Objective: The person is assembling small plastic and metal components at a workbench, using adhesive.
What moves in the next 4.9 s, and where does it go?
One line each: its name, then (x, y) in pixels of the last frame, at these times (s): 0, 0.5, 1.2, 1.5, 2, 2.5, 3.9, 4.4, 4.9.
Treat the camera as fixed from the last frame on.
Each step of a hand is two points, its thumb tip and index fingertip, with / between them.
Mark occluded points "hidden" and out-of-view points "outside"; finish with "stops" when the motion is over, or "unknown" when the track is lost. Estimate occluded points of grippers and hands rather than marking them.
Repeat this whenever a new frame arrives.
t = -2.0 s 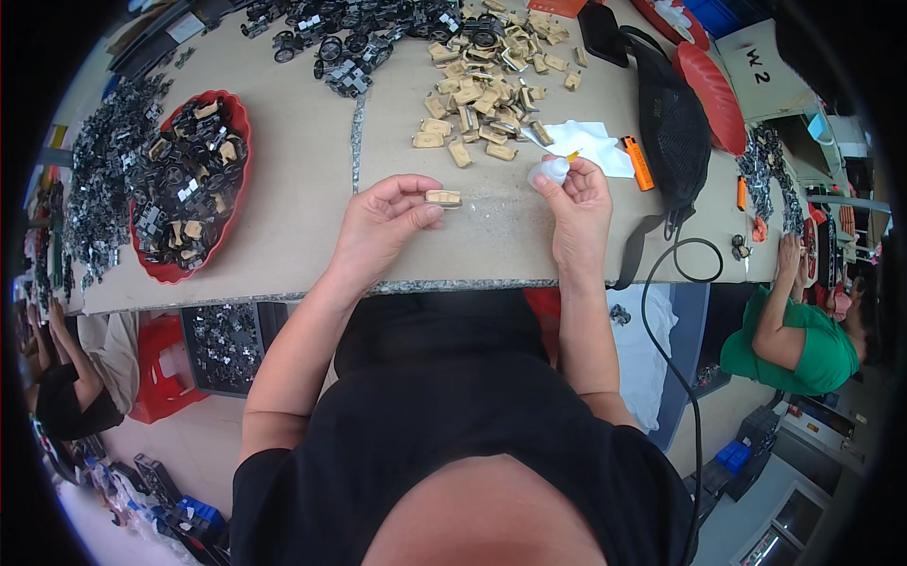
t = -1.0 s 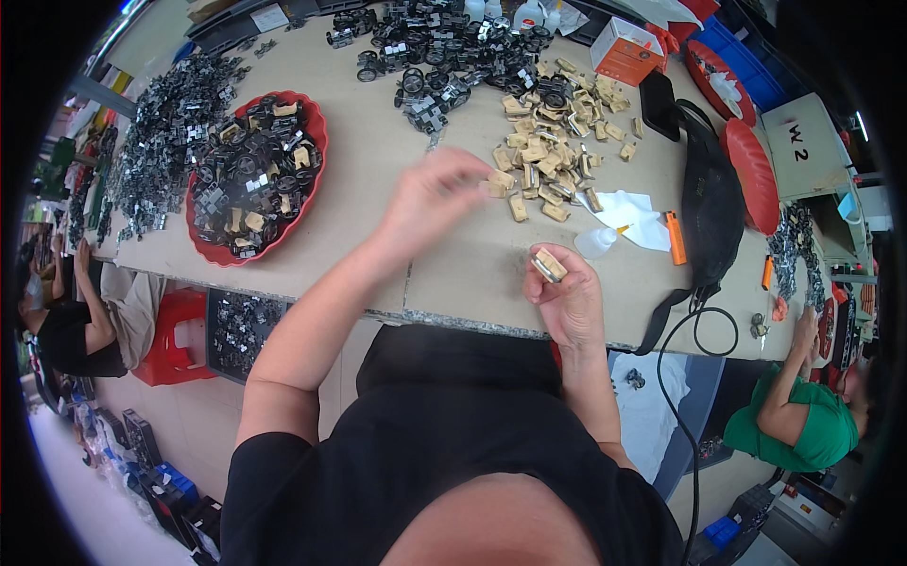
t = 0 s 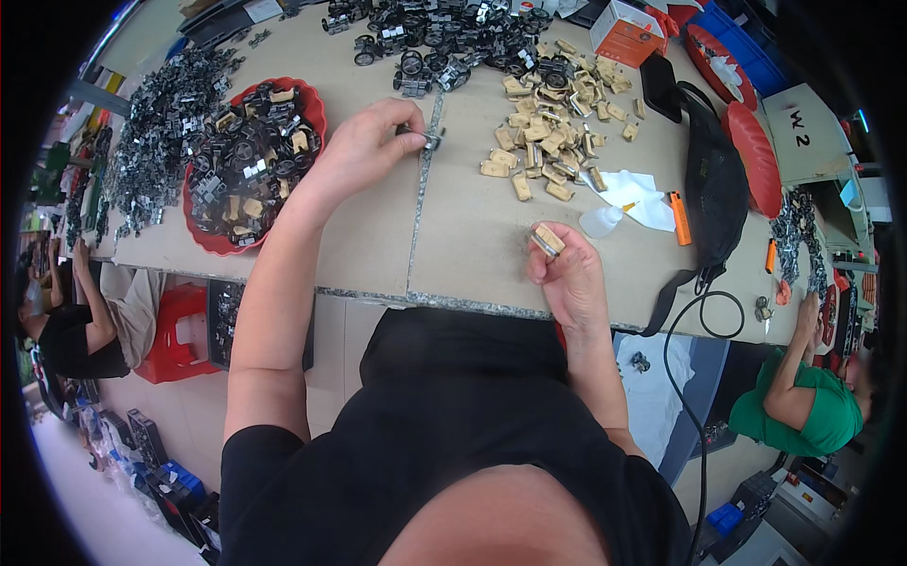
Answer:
tan plastic seat piece: (547, 241) (535, 228) (523, 246) (506, 238) (508, 240) (501, 238) (500, 249) (489, 247) (493, 248)
black wheeled toy chassis: (425, 137) (495, 220) (486, 228) (491, 232) (493, 236) (490, 235) (490, 249) (488, 252) (492, 256)
left hand: (419, 138)/(410, 131) (498, 190)/(502, 192) (477, 249)/(477, 204) (477, 259)/(473, 223) (481, 262)/(481, 228) (474, 256)/(477, 226) (474, 257)/(486, 241) (476, 263)/(484, 249) (472, 267)/(482, 235)
right hand: (574, 250)/(536, 227) (566, 233)/(525, 213) (542, 252)/(514, 227) (512, 254)/(512, 219) (518, 252)/(515, 224) (508, 255)/(509, 222) (506, 246)/(504, 235) (495, 259)/(490, 243) (494, 281)/(493, 248)

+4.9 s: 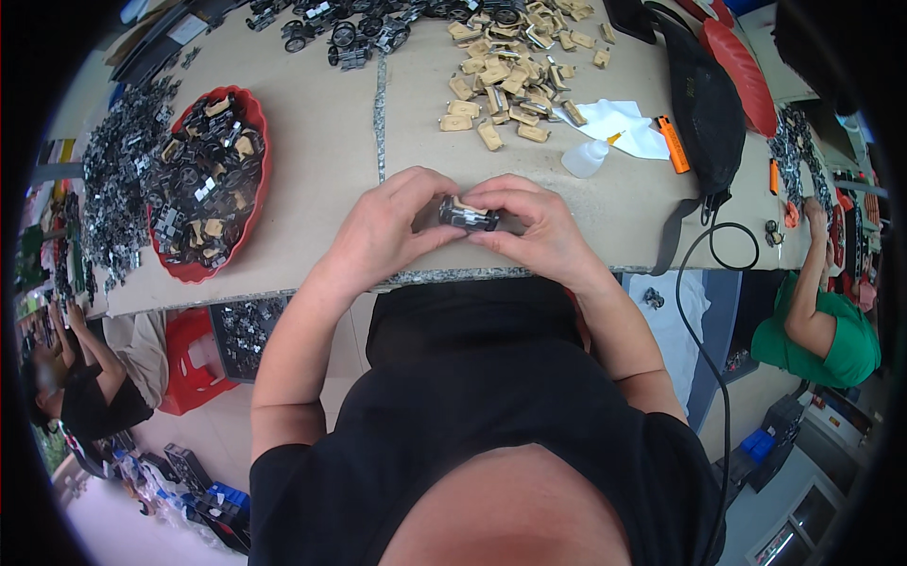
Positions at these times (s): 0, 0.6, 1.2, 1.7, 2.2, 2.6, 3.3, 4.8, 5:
tan plastic seat piece: (469, 207) (474, 216) (474, 218) (476, 218) (469, 187) (479, 201) (474, 210) hidden hidden
black wheeled toy chassis: (468, 216) (473, 225) (472, 225) (474, 225) (474, 191) (473, 197) (472, 204) hidden hidden
left hand: (451, 231)/(454, 195) (454, 231)/(455, 208) (461, 233)/(458, 217) (461, 233)/(456, 216) (448, 225)/(458, 204) (461, 221)/(456, 185) (465, 214)/(466, 202) (169, 138)/(155, 145) (171, 147)/(153, 166)
right hand: (478, 241)/(469, 206) (481, 241)/(480, 212) (483, 244)/(482, 216) (484, 238)/(483, 210) (483, 203)/(471, 177) (487, 203)/(472, 175) (475, 219)/(465, 175) (483, 215)/(475, 168) (483, 219)/(470, 181)

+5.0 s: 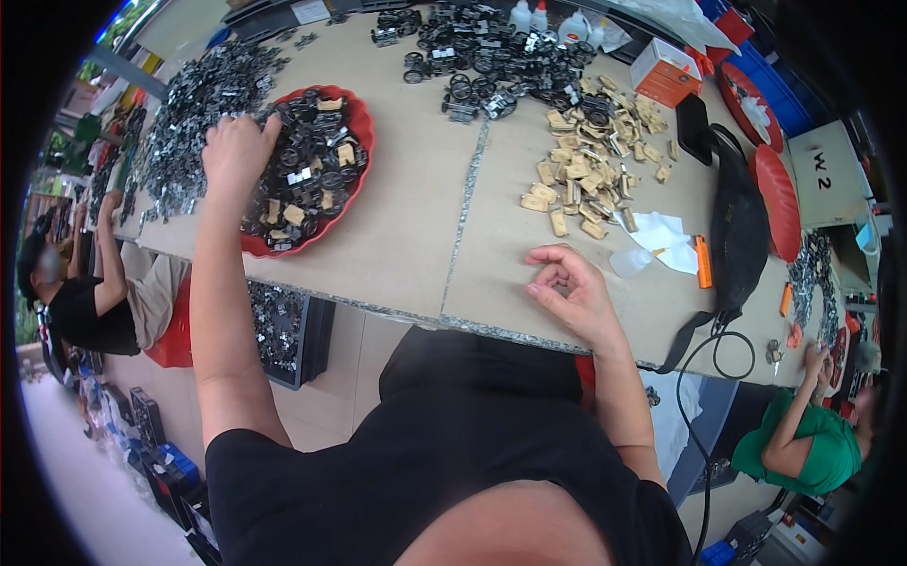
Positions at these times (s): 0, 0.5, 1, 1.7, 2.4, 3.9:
small glue bottle with yellow nozzle: (632, 260) (632, 260) (632, 260) (631, 256) (632, 256) (599, 289)
black wheeled toy chassis: (461, 92) (461, 97) (467, 193) (479, 223) (467, 192) (479, 202)
tan plastic seat piece: (534, 202) (534, 202) (534, 202) (534, 202) (545, 194) (530, 265)
left hand: (273, 119)/(247, 127) (455, 92)/(450, 82) (439, 166)/(471, 178) (484, 213)/(481, 205) (535, 218)/(540, 201) (521, 271)/(533, 250)
right hand: (533, 292)/(531, 256) (534, 293)/(532, 272) (615, 292)/(637, 283) (619, 262)/(647, 246) (624, 261)/(643, 247) (601, 294)/(604, 275)

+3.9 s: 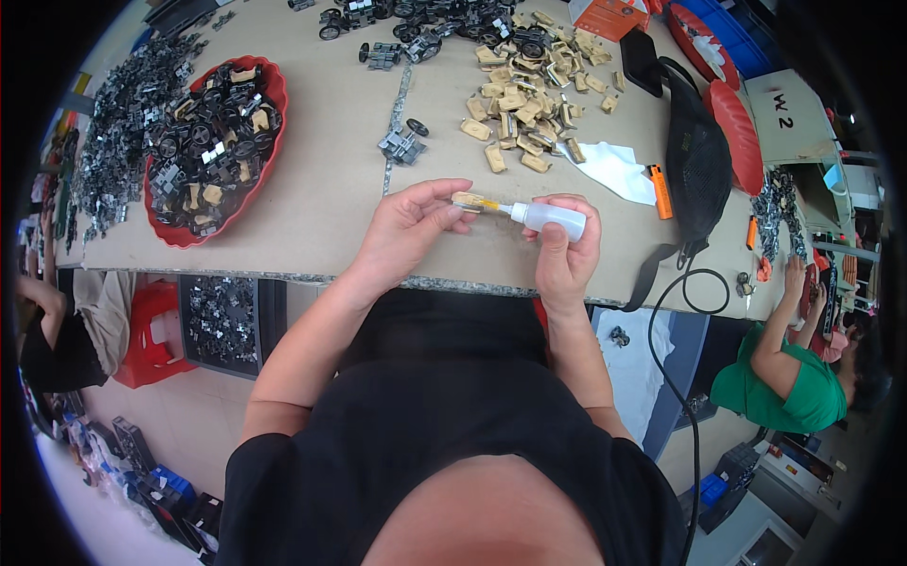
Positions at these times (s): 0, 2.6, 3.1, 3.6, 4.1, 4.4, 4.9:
small glue bottle with yellow nozzle: (547, 218) (537, 223) (542, 217) (547, 203) (545, 204) (545, 204) (586, 186)
right hand: (549, 223)/(552, 203) (524, 229)/(544, 208) (537, 220)/(552, 201) (554, 203)/(550, 187) (546, 203)/(547, 189) (548, 203)/(549, 189) (573, 190)/(589, 175)

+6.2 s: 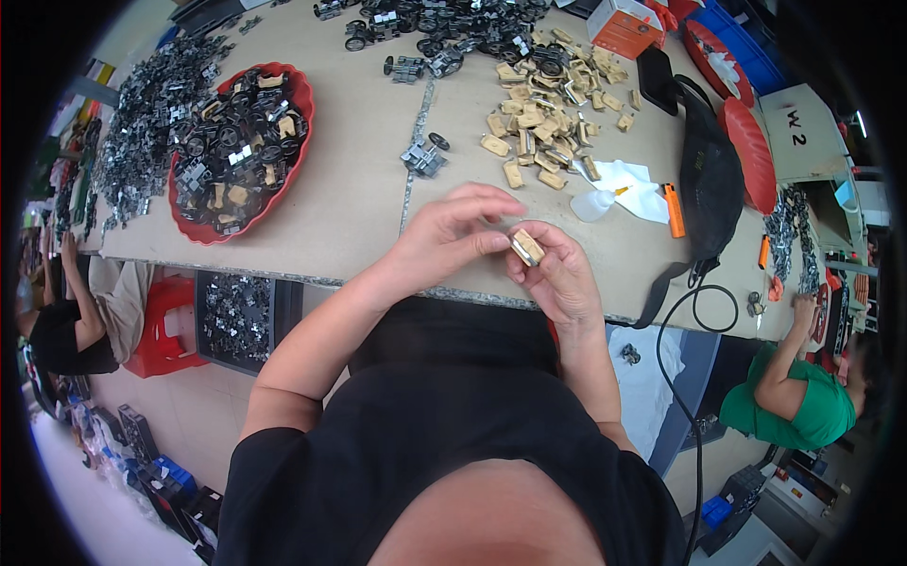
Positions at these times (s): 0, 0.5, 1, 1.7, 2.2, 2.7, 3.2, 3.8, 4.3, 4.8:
black wheeled toy chassis: (424, 156) (430, 154) (473, 214) (477, 231) (471, 222) (469, 225) (467, 227) (467, 227) (465, 225) (459, 226)
tan plastic seat piece: (527, 248) (535, 232) (515, 218) (495, 228) (483, 216) (478, 224) (476, 227) (476, 228) (474, 225) (467, 224)
left hand: (497, 237)/(507, 205) (420, 176)/(424, 151) (457, 202)/(472, 182) (470, 245)/(475, 200) (467, 238)/(470, 202) (467, 238)/(472, 205) (463, 241)/(469, 207) (463, 240)/(467, 205) (461, 242)/(464, 207) (459, 242)/(457, 205)
right hand: (552, 256)/(518, 225) (552, 238)/(533, 214) (533, 225)/(516, 202) (508, 238)/(499, 211) (497, 234)/(493, 217) (489, 237)/(484, 226) (485, 240)/(486, 211) (487, 235)/(488, 209) (482, 237)/(477, 216) (478, 233)/(465, 220)

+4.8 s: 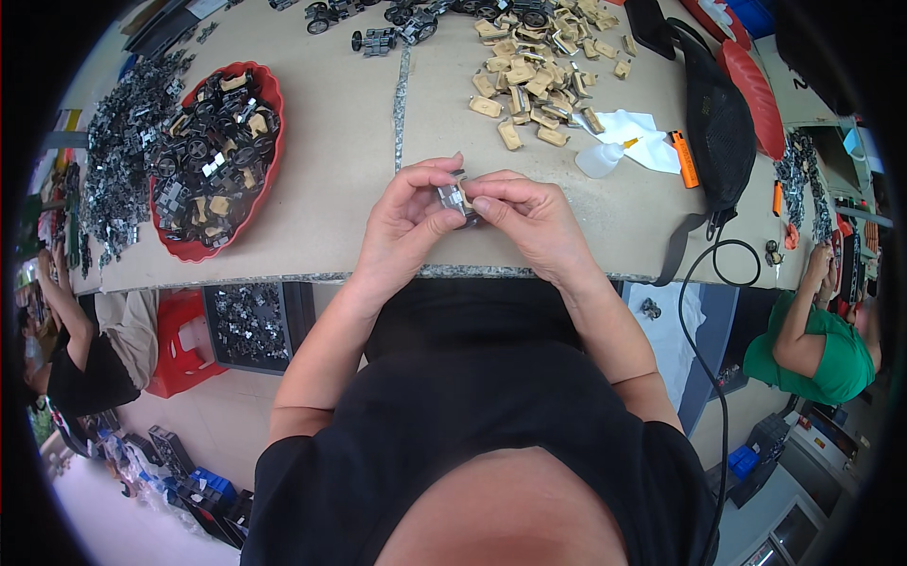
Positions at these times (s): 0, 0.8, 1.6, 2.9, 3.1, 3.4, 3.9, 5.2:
black wheeled toy chassis: (456, 200) (456, 198) (452, 197) (471, 219) stops
tan plastic seat piece: (465, 195) (464, 195) (460, 191) (473, 209) (476, 207) (472, 209) (473, 210) (485, 210)
left hand: (459, 215)/(451, 177) (459, 214)/(450, 176) (459, 215)/(444, 178) (459, 229)/(467, 195) (464, 232)/(467, 195) (462, 231)/(464, 198) (457, 225)/(459, 191) (466, 238)/(467, 194)
right hand: (478, 203)/(463, 191) (479, 205)/(463, 190) (477, 195)/(460, 186) (483, 241)/(472, 206) (484, 242)/(476, 208) (486, 240)/(480, 211) (493, 218)/(481, 209) (494, 186)/(487, 192)

